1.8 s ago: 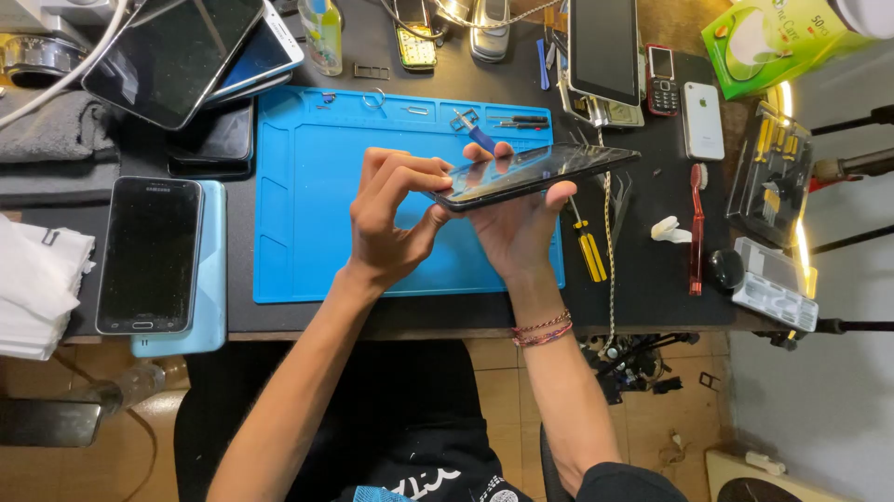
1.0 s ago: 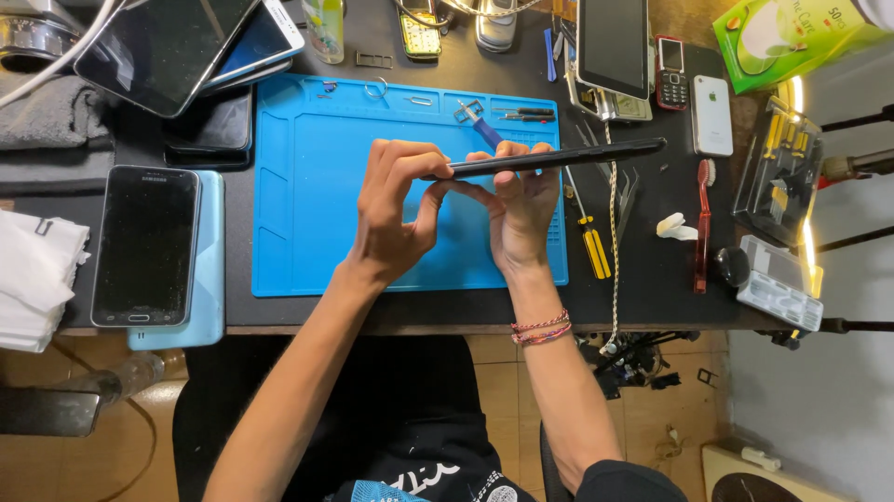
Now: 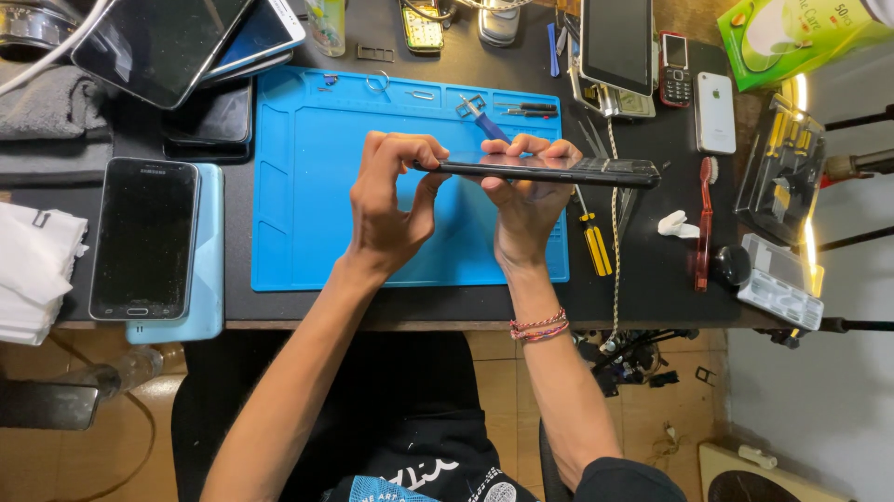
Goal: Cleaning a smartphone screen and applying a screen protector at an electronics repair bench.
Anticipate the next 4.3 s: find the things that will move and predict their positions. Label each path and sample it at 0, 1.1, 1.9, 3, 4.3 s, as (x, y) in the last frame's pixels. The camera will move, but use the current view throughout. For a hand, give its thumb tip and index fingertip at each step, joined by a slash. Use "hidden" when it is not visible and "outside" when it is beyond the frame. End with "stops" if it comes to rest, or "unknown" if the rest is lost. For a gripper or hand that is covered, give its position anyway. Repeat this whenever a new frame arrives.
black tablet: (539, 169) (559, 141) (537, 164) (451, 140) (468, 157)
left hand: (446, 162)/(434, 172) (460, 194)/(462, 190) (458, 163)/(412, 170) (391, 81)/(323, 58) outside/(447, 42)
right hand: (487, 171)/(548, 152) (554, 157)/(551, 130) (513, 169)/(542, 173) (493, 185)/(501, 139) (478, 193)/(469, 113)

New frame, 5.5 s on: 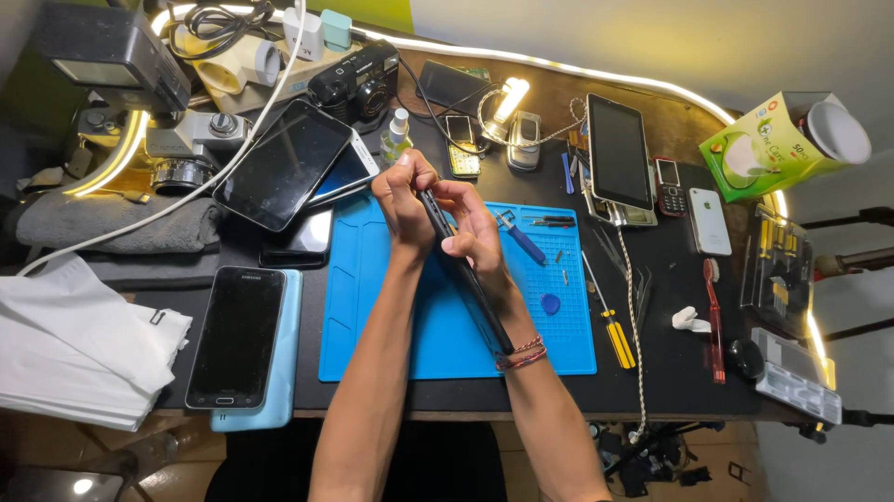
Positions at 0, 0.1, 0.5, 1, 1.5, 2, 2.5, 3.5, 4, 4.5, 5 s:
black tablet: (464, 271) (465, 273) (466, 272) (476, 275) (477, 276) (478, 275) (478, 276) (474, 274) (465, 248) (475, 236) (478, 218)
left hand: (399, 161)/(421, 199) (399, 160)/(421, 198) (402, 163)/(424, 198) (410, 156)/(432, 195) (398, 155)/(431, 198) (387, 157)/(428, 194) (405, 148)/(437, 191) (408, 146)/(435, 203) (338, 162)/(389, 210) (365, 150)/(414, 195) (374, 149)/(421, 192)
right hand: (446, 246)/(432, 184) (444, 249)/(435, 187) (446, 248)/(432, 212) (454, 247)/(443, 201) (440, 204)/(430, 187) (441, 211)/(427, 177) (444, 199)/(453, 192) (482, 228)/(451, 217) (570, 299)/(496, 238) (487, 243)/(492, 237) (527, 234)/(529, 225)

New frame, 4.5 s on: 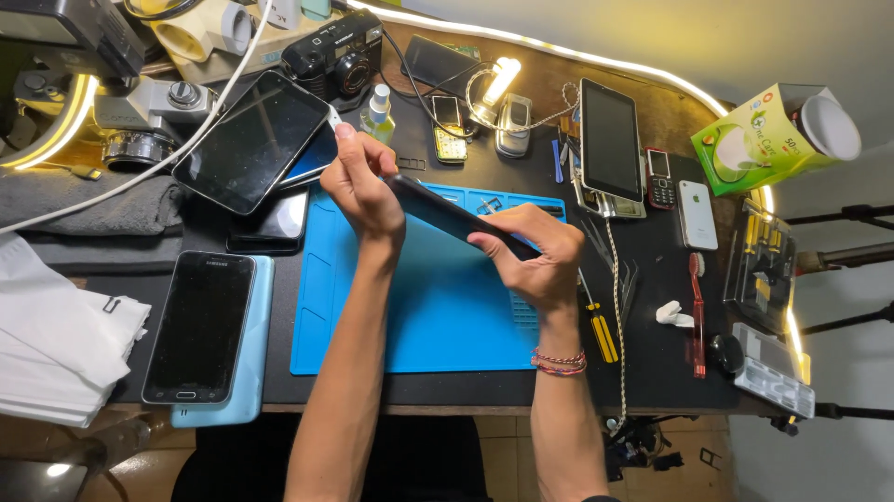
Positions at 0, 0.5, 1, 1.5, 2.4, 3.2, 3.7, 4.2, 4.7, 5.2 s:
black tablet: (458, 223) (465, 204) (467, 194) (485, 189) (559, 196) (596, 183) (592, 178) (574, 175) (499, 170) (520, 167)
left hand: (341, 126)/(395, 177) (351, 124)/(402, 174) (459, 153)/(439, 149) (460, 149)/(459, 139) (524, 218)/(506, 195) (565, 244)/(547, 223) (560, 236)/(540, 227) (569, 245)/(558, 230) (460, 154)/(417, 132) (487, 175)/(485, 135)
right hand: (472, 231)/(477, 225) (514, 222)/(516, 214) (524, 209)/(517, 210) (533, 203)/(526, 198) (594, 213)/(584, 184) (605, 195)/(567, 210) (603, 197)/(567, 191) (529, 201)/(523, 210) (593, 199)/(522, 209) (581, 171)/(551, 156)

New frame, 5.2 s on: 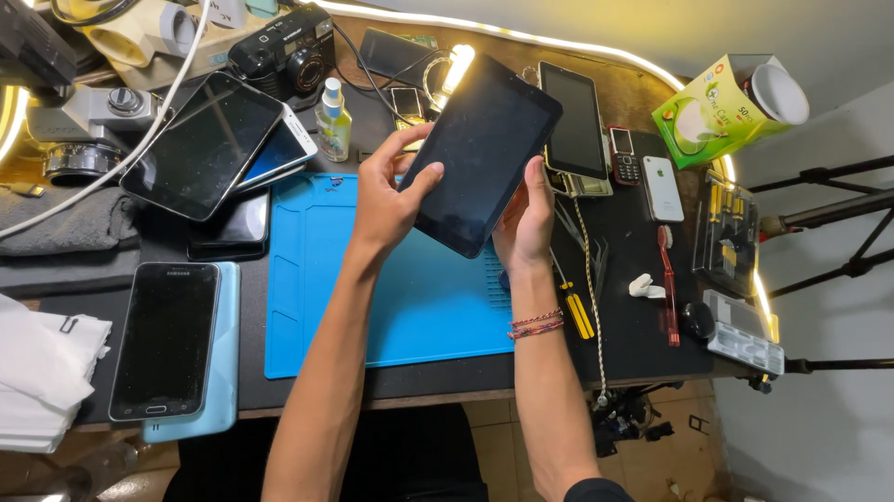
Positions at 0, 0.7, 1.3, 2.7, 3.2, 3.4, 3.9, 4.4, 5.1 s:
black tablet: (479, 153) (429, 230) (311, 309) (400, 286) stops
small clear spray bottle: (332, 123) (332, 123) (332, 123) (332, 123) (332, 123) (332, 123) (394, 196) (454, 298) (466, 299)
left hand: (445, 164)/(440, 124) (431, 205)/(393, 168) (282, 289)/(241, 256) (478, 317)/(466, 301) (351, 274)/(340, 309) (339, 269)/(332, 305) (342, 278)/(331, 315) (351, 305)/(338, 333) (341, 303)/(334, 332)
right hand: (538, 153)/(507, 141) (461, 190)/(468, 152) (395, 257)/(389, 221) (539, 352)/(528, 326) (337, 207)/(347, 141) (307, 147)/(310, 74) (406, 170)/(408, 127) (433, 331)/(429, 273) (440, 354)/(427, 331)

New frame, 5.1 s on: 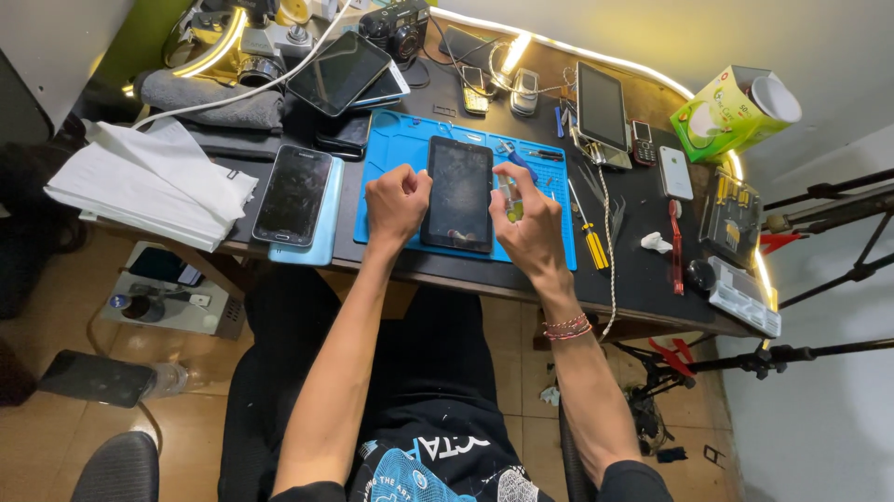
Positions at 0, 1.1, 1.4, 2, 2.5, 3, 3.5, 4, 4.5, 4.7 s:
small clear spray bottle: (511, 198) (507, 231) (506, 237) (509, 240) (546, 227) (585, 213) (628, 198) (675, 216) (666, 213) (666, 213)
right hand: (498, 192)/(492, 170) (494, 230)/(508, 191) (503, 202)/(495, 206) (500, 211)/(500, 266) (488, 209)/(491, 261) (503, 191)/(493, 245) (665, 170)/(643, 170) (699, 204)/(703, 193) (659, 245)/(665, 233) (663, 244)/(661, 241)

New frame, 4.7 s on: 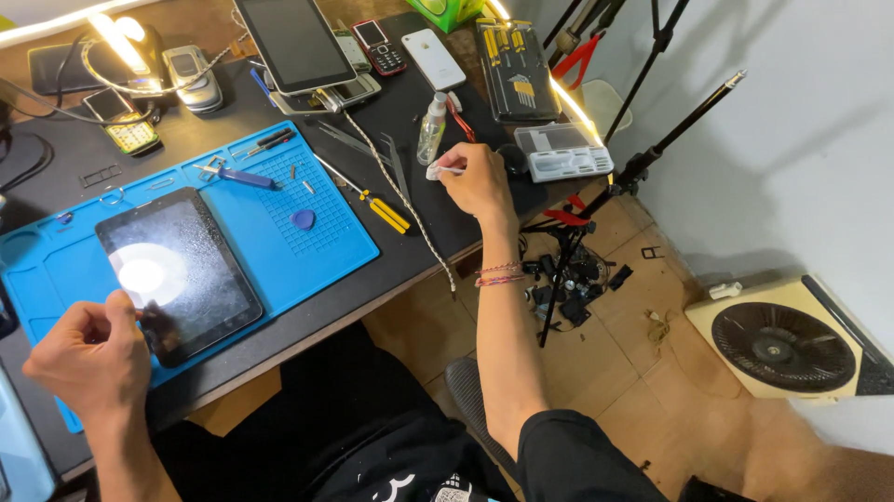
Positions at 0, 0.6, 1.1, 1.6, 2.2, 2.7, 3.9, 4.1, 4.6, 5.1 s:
crumpled white tissue: (440, 170) (235, 246) (160, 187) (175, 268) (138, 214) (167, 319) (98, 259) (85, 237) (137, 362) (79, 229)
left hand: (113, 300)/(131, 328) (109, 301)/(116, 336) (99, 304)/(112, 338) (111, 302)/(114, 334) (109, 303)/(117, 336) (101, 307)/(114, 338) (74, 314)/(89, 346) (56, 319)/(75, 348) (13, 338)/(51, 365) (30, 328)/(61, 357)
right hand: (441, 173)/(437, 171) (226, 249)/(199, 228) (160, 192)/(149, 191) (175, 271)/(167, 279) (140, 215)/(122, 221) (167, 321)/(148, 327) (106, 261)/(84, 269) (90, 235)/(73, 243) (141, 368)/(124, 381) (86, 232)/(65, 237)

